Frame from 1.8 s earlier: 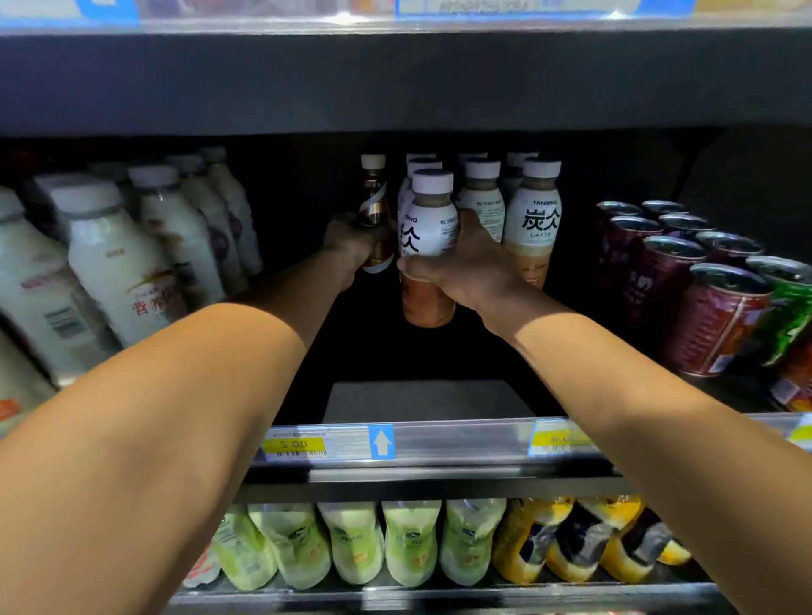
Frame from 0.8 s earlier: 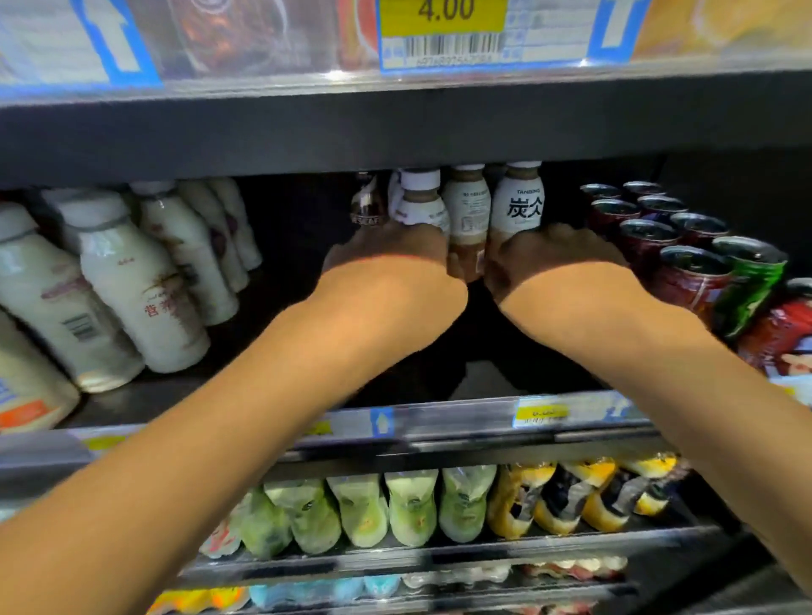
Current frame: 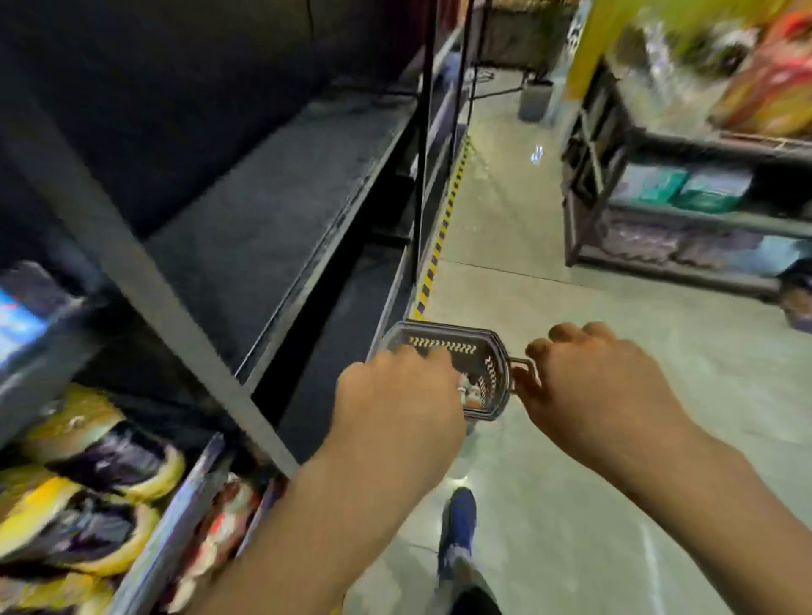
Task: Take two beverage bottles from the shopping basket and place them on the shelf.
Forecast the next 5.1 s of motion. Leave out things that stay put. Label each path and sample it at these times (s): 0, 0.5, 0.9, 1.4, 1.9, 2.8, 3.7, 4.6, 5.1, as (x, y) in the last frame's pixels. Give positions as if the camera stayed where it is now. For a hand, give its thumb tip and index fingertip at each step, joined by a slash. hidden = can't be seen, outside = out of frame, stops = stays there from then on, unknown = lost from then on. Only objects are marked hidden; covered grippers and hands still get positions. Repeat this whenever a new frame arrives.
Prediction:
brown Nescafe coffee bottle: hidden hidden (427, 372) (427, 372) (427, 373) (473, 209) (374, 88) hidden hidden
white and orange Tanbing latte bottle: hidden (439, 382) (439, 382) (439, 382) (438, 391) (504, 216) (383, 103) hidden hidden
left hand: (471, 373)/(445, 352) (465, 278)/(462, 277) (432, 325)/(429, 329) (418, 371)/(411, 370) (423, 367)/(411, 373) (480, 214)/(470, 218) (344, 108)/(329, 131) unknown
right hand: (504, 364)/(525, 356) (514, 285)/(515, 284) (474, 335)/(476, 343) (436, 375)/(440, 385) (431, 369)/(434, 388) (492, 212)/(504, 215) (360, 117)/(349, 107) unknown

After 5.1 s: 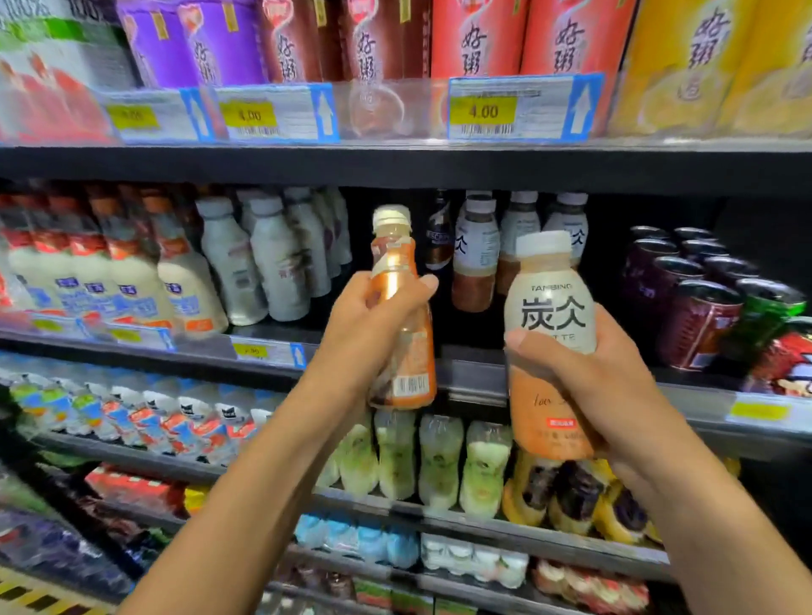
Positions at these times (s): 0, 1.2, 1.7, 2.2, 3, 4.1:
brown Nescafe coffee bottle: (400, 308) (406, 228) (407, 224) (409, 224) (415, 226) (415, 226)
white and orange Tanbing latte bottle: (552, 345) (523, 257) stops
left hand: (437, 283)/(413, 295) (427, 238)/(404, 225) (425, 235)/(399, 221) (424, 235)/(399, 223) (455, 265)/(444, 280) outside
right hand: (504, 336)/(527, 306) (494, 267)/(509, 252) (491, 264)/(517, 248) (487, 263)/(518, 251) (532, 283)/(552, 295) outside

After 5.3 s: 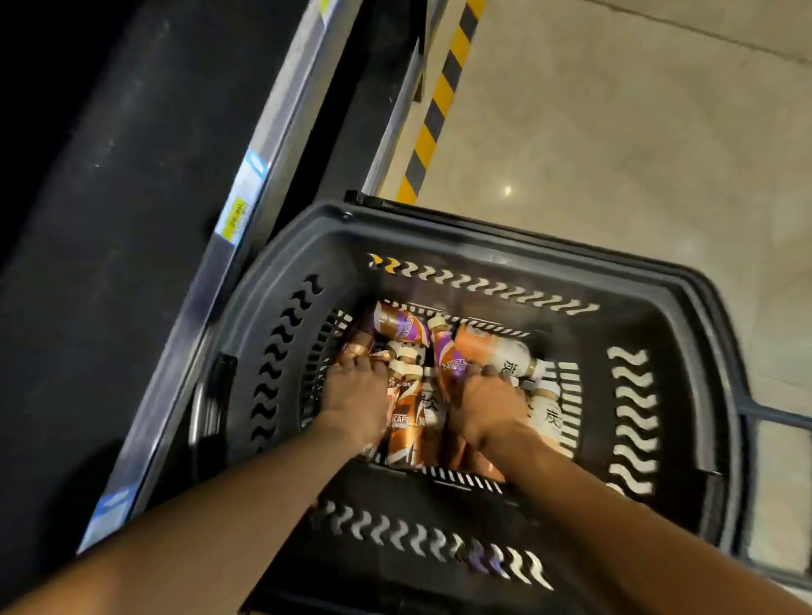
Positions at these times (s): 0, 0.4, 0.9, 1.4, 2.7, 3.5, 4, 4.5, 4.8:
brown Nescafe coffee bottle: (378, 412) (375, 412) (368, 429) hidden hidden hidden hidden hidden hidden
purple-label Nescafe coffee bottle: (448, 359) (443, 349) (481, 412) hidden hidden hidden hidden hidden hidden
left hand: (378, 404)/(374, 365) (408, 382)/(365, 340) (400, 443)/(393, 424) unknown
right hand: (453, 408)/(469, 380) (412, 350)/(443, 361) (456, 402)/(472, 410) unknown

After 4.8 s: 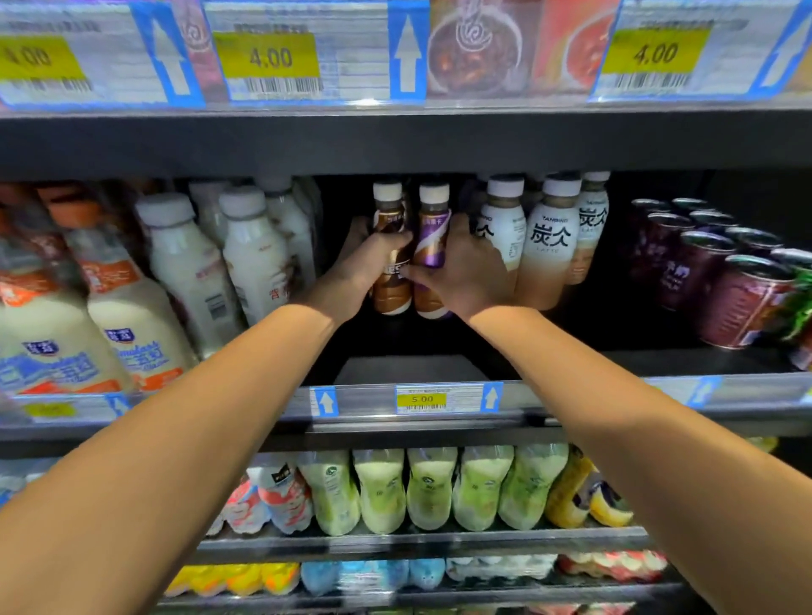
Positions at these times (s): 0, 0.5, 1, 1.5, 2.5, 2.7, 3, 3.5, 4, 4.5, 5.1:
brown Nescafe coffee bottle: (391, 249) (389, 247) (402, 233) (399, 216) (414, 223) stops
purple-label Nescafe coffee bottle: (433, 251) (432, 251) (447, 223) (443, 213) (458, 229) stops
left hand: (416, 233)/(397, 225) (404, 266)/(376, 247) (422, 253)/(399, 237) (411, 238)/(392, 229) (523, 302)/(484, 327) (730, 412)/(666, 425) outside outside outside outside outside
right hand: (402, 269)/(445, 234) (414, 274)/(457, 228) (451, 243)/(455, 227) (412, 247)/(466, 208) (540, 314)/(569, 341) (755, 505)/(805, 526) outside outside outside outside outside

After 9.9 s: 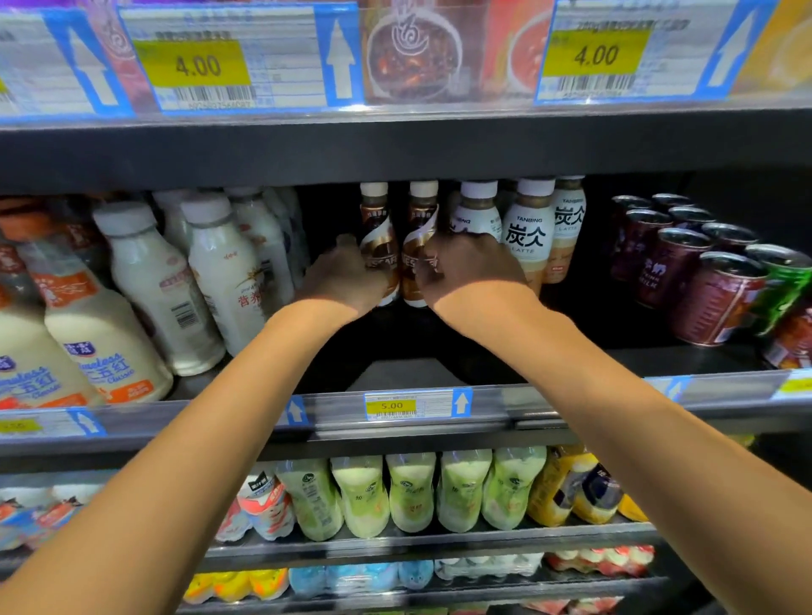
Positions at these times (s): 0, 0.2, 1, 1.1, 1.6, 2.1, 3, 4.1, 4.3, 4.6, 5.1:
left hand: (392, 266)/(364, 252) (444, 327)/(443, 310) outside outside outside outside outside outside outside outside outside
right hand: (422, 264)/(427, 258) (466, 344)/(480, 337) outside outside outside outside outside outside outside outside outside

